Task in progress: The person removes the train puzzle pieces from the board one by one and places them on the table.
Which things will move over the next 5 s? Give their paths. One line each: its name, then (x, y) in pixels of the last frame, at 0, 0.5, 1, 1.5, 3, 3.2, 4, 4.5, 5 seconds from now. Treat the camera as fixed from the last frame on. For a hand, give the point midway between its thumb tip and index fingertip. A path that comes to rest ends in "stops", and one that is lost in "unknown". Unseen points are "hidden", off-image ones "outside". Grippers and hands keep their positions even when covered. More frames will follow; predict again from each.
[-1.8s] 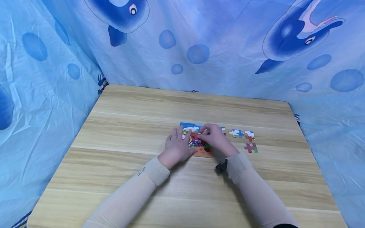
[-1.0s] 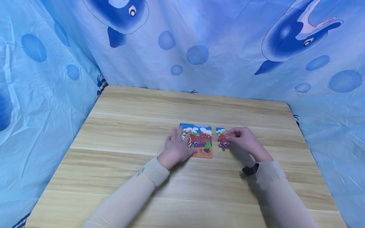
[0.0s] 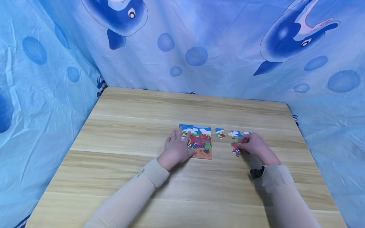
train face puzzle piece: (185, 139) (185, 139) (185, 139) (185, 139) (185, 140) (185, 140) (184, 140) (193, 139) (216, 142)
right hand: (236, 147) (237, 147) (238, 147) (232, 143) (184, 140) (183, 140) (185, 139) (194, 137) (218, 140)

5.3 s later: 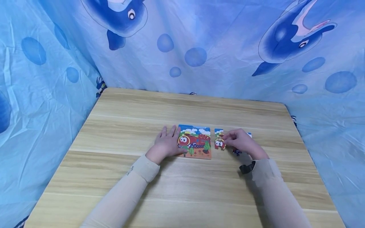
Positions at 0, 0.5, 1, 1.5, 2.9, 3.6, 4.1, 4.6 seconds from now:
orange corner puzzle piece with cactus and rock: (206, 153) (206, 153) (206, 153) (206, 153) (206, 153) (206, 151) (206, 151) (220, 152)
right hand: (221, 142) (221, 143) (221, 143) (219, 142) (200, 152) (200, 152) (202, 148) (219, 149)

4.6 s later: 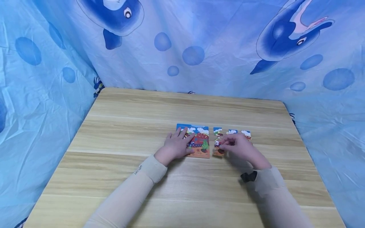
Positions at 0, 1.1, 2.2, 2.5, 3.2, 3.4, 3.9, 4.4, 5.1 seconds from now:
orange corner puzzle piece with cactus and rock: (218, 151) (254, 161) stops
orange edge puzzle piece with cactus: (195, 153) (195, 153) (195, 153) (195, 153) (195, 153) (192, 151) (191, 151) (205, 153) (237, 162)
right hand: (218, 148) (253, 159) (223, 149) (203, 150) (191, 152) (191, 152) (192, 150) (206, 152) (240, 160)

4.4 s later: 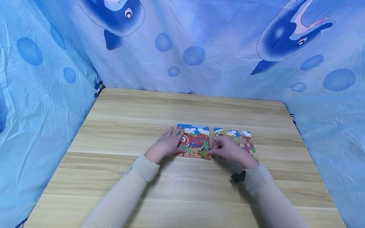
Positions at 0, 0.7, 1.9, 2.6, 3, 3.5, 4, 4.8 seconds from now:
orange edge puzzle piece with cactus: (205, 153) (238, 163) (237, 161) hidden hidden (240, 162) stops
right hand: (207, 152) (240, 160) (238, 158) (209, 150) (192, 150) (186, 150) (181, 150) (181, 147)

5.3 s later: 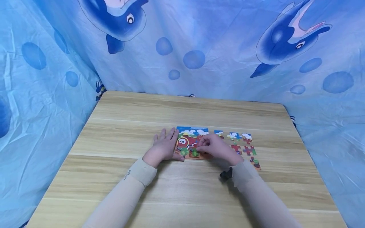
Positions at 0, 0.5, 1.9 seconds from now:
corner puzzle piece with green bush: (194, 153) (222, 159) (222, 159)
right hand: (195, 150) (222, 155) (228, 147)

